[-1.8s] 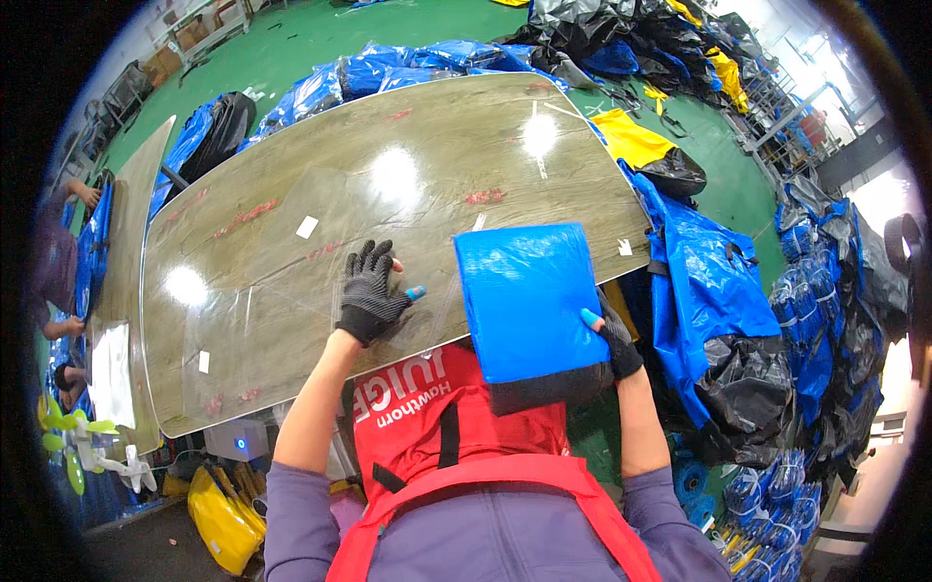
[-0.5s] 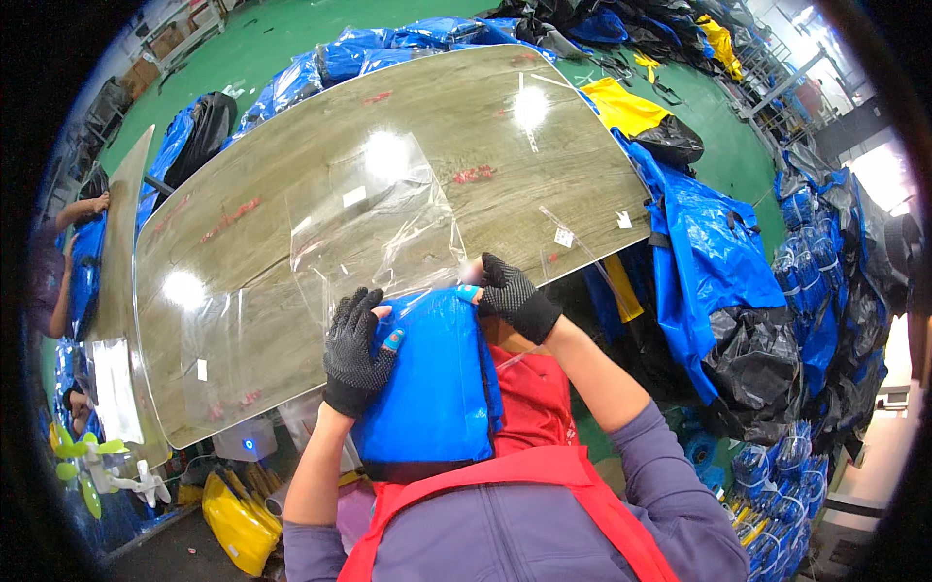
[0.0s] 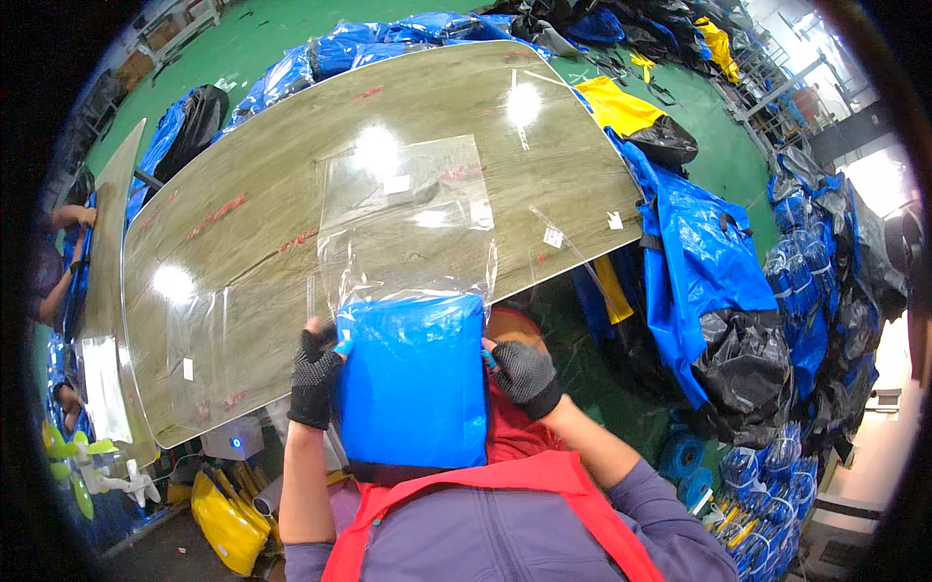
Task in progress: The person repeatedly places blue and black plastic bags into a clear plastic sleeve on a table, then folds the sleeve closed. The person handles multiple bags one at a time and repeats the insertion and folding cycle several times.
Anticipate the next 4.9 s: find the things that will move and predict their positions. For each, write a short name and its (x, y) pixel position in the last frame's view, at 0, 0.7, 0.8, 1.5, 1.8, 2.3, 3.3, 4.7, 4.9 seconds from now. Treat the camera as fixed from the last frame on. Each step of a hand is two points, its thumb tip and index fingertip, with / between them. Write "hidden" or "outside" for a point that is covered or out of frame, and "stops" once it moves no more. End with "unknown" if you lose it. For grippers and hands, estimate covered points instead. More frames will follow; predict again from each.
folded blue and black bag: (412, 387) (430, 380) (419, 388) (424, 389) (429, 383) (436, 381) (451, 363) (443, 376) (460, 385)
clear plastic sleeve: (405, 221) (435, 234) (423, 241) (422, 265) (427, 267) (424, 271) (448, 272) (431, 331) (448, 335)
left hand: (341, 338)/(318, 317) (372, 329)/(364, 306) (361, 325)/(353, 305) (364, 353)/(359, 331) (401, 442)/(386, 399) (366, 363)/(374, 346) (428, 430)/(419, 406) (400, 364)/(397, 340) (392, 379)/(393, 359)
right hand: (486, 348)/(482, 341) (491, 321)/(495, 306) (473, 349)/(482, 315) (469, 374)/(475, 334) (506, 413)/(493, 366) (512, 407)/(504, 392) (504, 409)/(503, 382) (483, 393)/(472, 350) (505, 386)/(492, 354)

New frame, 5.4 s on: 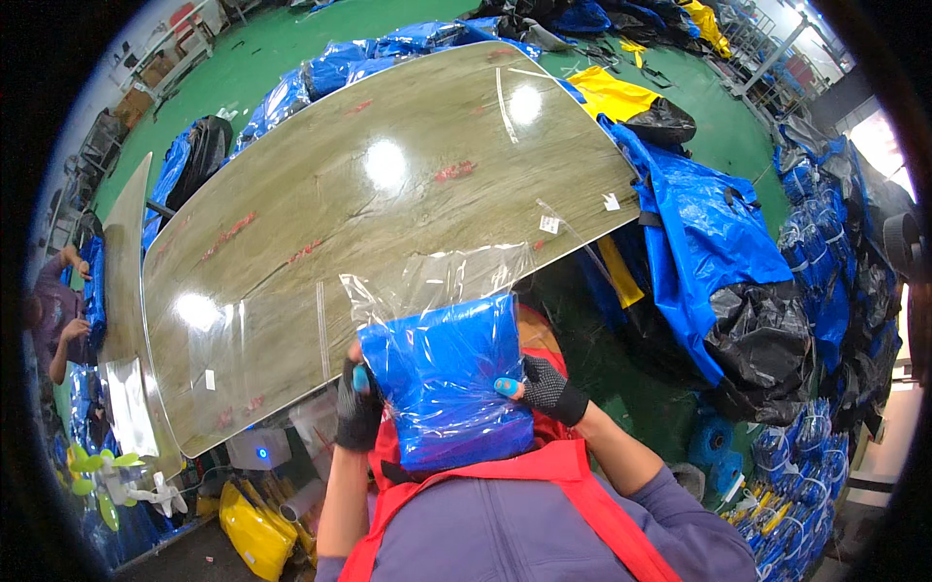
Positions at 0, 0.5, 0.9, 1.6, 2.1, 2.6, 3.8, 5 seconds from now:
folded blue and black bag: (449, 381) (455, 379) (450, 379) (451, 390) (459, 312) (453, 378) (484, 330) (370, 202)
clear plastic sleeve: (444, 356) (448, 358) (446, 368) (448, 381) (469, 342) (453, 377) (480, 318) (370, 202)
left hand: (386, 372)/(390, 354) (381, 366)/(387, 349) (356, 353)/(365, 357) (424, 424)/(405, 392) (399, 324)/(365, 273) (360, 316)/(367, 300) (394, 319)/(356, 212) (239, 223)/(244, 195)
right hand: (495, 375)/(483, 345) (488, 357)/(479, 337) (490, 380)/(479, 362) (508, 395)/(493, 361) (510, 233)/(485, 194) (474, 332)/(475, 295) (474, 170)/(428, 176) (523, 143)/(497, 135)

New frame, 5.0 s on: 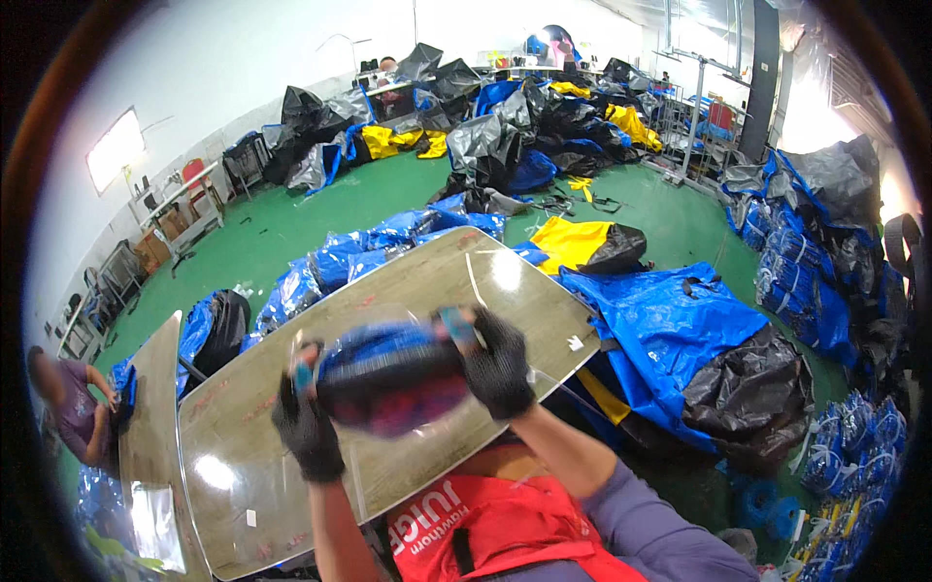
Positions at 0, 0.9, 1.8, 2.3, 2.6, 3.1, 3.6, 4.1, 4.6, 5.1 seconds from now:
folded blue and black bag: (392, 375) (464, 489) (452, 486) (451, 475) (462, 477) (453, 440) hidden hidden hidden hidden
clear plastic sleeve: (392, 375) (449, 466) (442, 465) (448, 473) (460, 475) (451, 432) hidden hidden hidden hidden
blue and black bag with strap handles: (684, 346) (684, 346) (684, 346) (684, 346) (684, 346) (693, 344) (461, 359) (422, 422) (415, 407) (416, 387)
left hand: (305, 387)/(303, 370) (358, 419)/(376, 415) (349, 412)/(362, 408) (369, 484)/(384, 477) (375, 466)/(373, 443) (360, 412)/(375, 403) (294, 322)/(334, 322) (283, 420)/(286, 420) (278, 426)/(262, 410) (464, 409)/(445, 375)
right hand: (470, 329)/(457, 327) (475, 356)/(478, 351) (498, 281)/(497, 284) (515, 433)/(502, 433) (494, 428)/(488, 411) (618, 309)/(626, 308) (458, 572)/(441, 559) (531, 331)/(548, 331) (562, 314)/(575, 311) (529, 295)/(533, 282)

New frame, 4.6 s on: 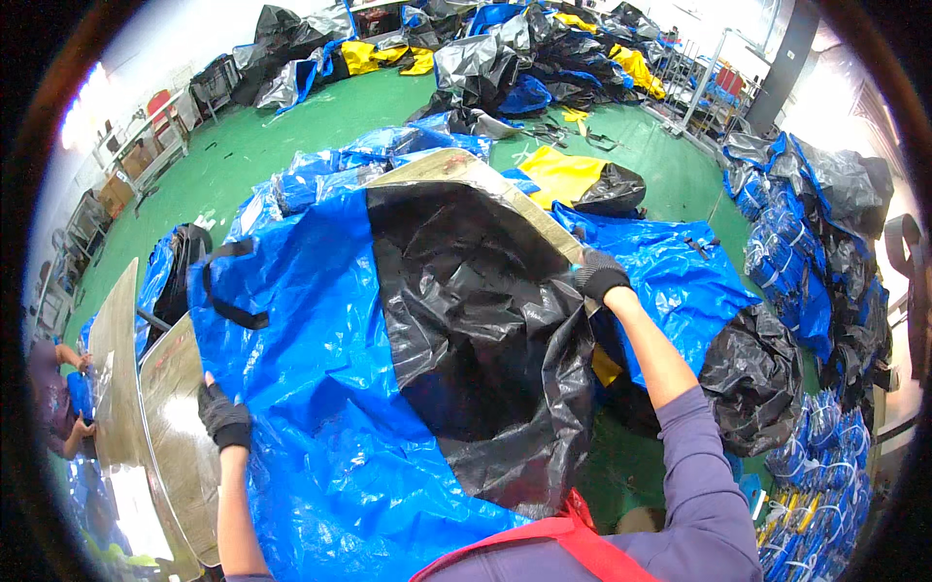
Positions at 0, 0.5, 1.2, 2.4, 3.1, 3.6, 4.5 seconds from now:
blue and black bag with strap handles: (390, 371) (389, 338) (429, 376) (408, 377) (377, 345) (414, 396) (469, 378)
left hand: (238, 389)/(219, 372) (445, 365)/(423, 324) (454, 357)/(446, 320) (520, 475)/(529, 449) (209, 328)/(187, 324) (408, 358)/(408, 339) (447, 374)/(451, 333)
right hand: (561, 262)/(575, 259) (525, 236)/(529, 220) (600, 257)/(599, 231) (471, 315)/(480, 268) (443, 288)/(431, 244) (488, 345)/(457, 338) (530, 314)/(520, 268)

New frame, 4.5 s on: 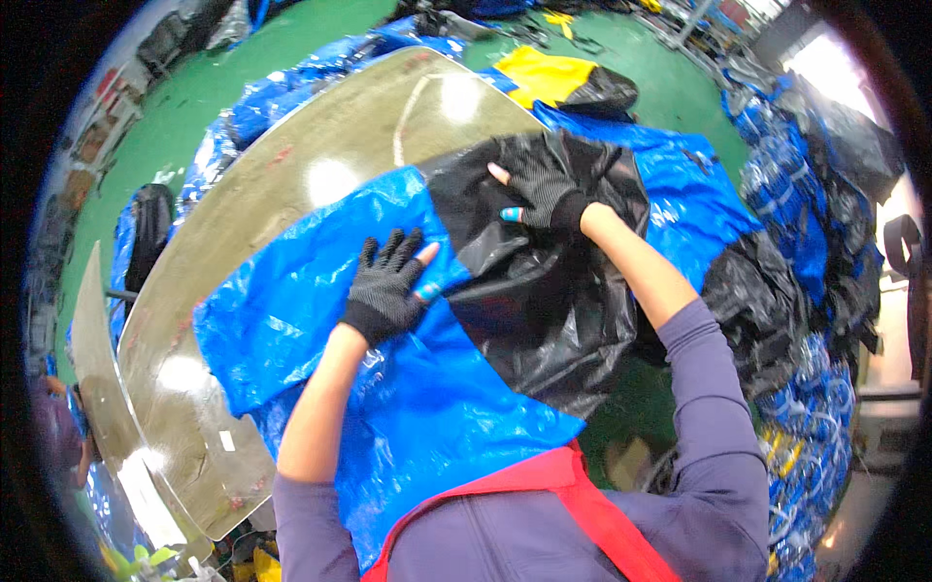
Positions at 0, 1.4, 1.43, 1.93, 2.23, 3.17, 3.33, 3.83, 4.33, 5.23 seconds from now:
blue and black bag with strap handles: (437, 313) (384, 297) (383, 295) (402, 287) (416, 284) (402, 303) (395, 306) (389, 297) (395, 289) (413, 280)
left hand: (417, 299)/(418, 252) (230, 441)/(222, 432) (221, 439)/(215, 430) (297, 359)/(278, 317) (400, 293)/(410, 254) (347, 365)/(358, 334) (291, 397)/(299, 369) (241, 409)/(238, 404) (328, 342)/(305, 295) (440, 299)/(421, 247)
right hand: (510, 225)/(497, 171) (520, 257)/(514, 235) (520, 256)/(516, 236) (512, 255)/(509, 210) (505, 264)/(510, 186) (480, 203)/(507, 197) (477, 205)/(504, 197) (480, 187)/(503, 185) (480, 192)/(503, 188) (503, 219)/(496, 190)

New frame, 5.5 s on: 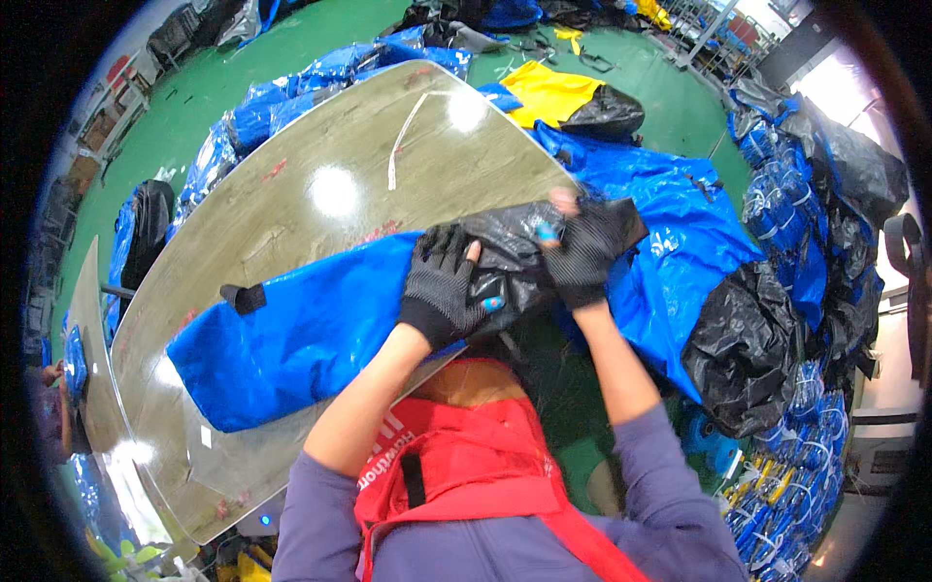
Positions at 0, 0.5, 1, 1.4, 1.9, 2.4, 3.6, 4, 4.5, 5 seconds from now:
blue and black bag with strap handles: (400, 303) (326, 339) (346, 352) (345, 348) (327, 351) (404, 298) (434, 340) (453, 326) (464, 344) (422, 384)
clear plastic sleeve: (255, 448) (255, 448) (255, 448) (255, 448) (255, 448) (255, 448) (255, 448) (265, 466) (253, 386) (238, 401)
left hand: (492, 301)/(473, 241) (469, 351)/(473, 308) (369, 323)/(357, 286) (232, 383)/(206, 378) (207, 398)/(213, 377) (440, 293)/(439, 239) (395, 302)/(406, 278) (329, 433)/(308, 411) (340, 352)/(314, 335) (321, 378)/(316, 366)
right hand: (552, 233)/(566, 210) (396, 315)/(380, 260) (371, 312)/(377, 264) (324, 347)/(316, 288) (328, 367)/(315, 324) (372, 376)/(359, 359) (498, 347)/(492, 309) (506, 330)/(498, 322) (516, 339)/(514, 309) (465, 393)/(467, 338)

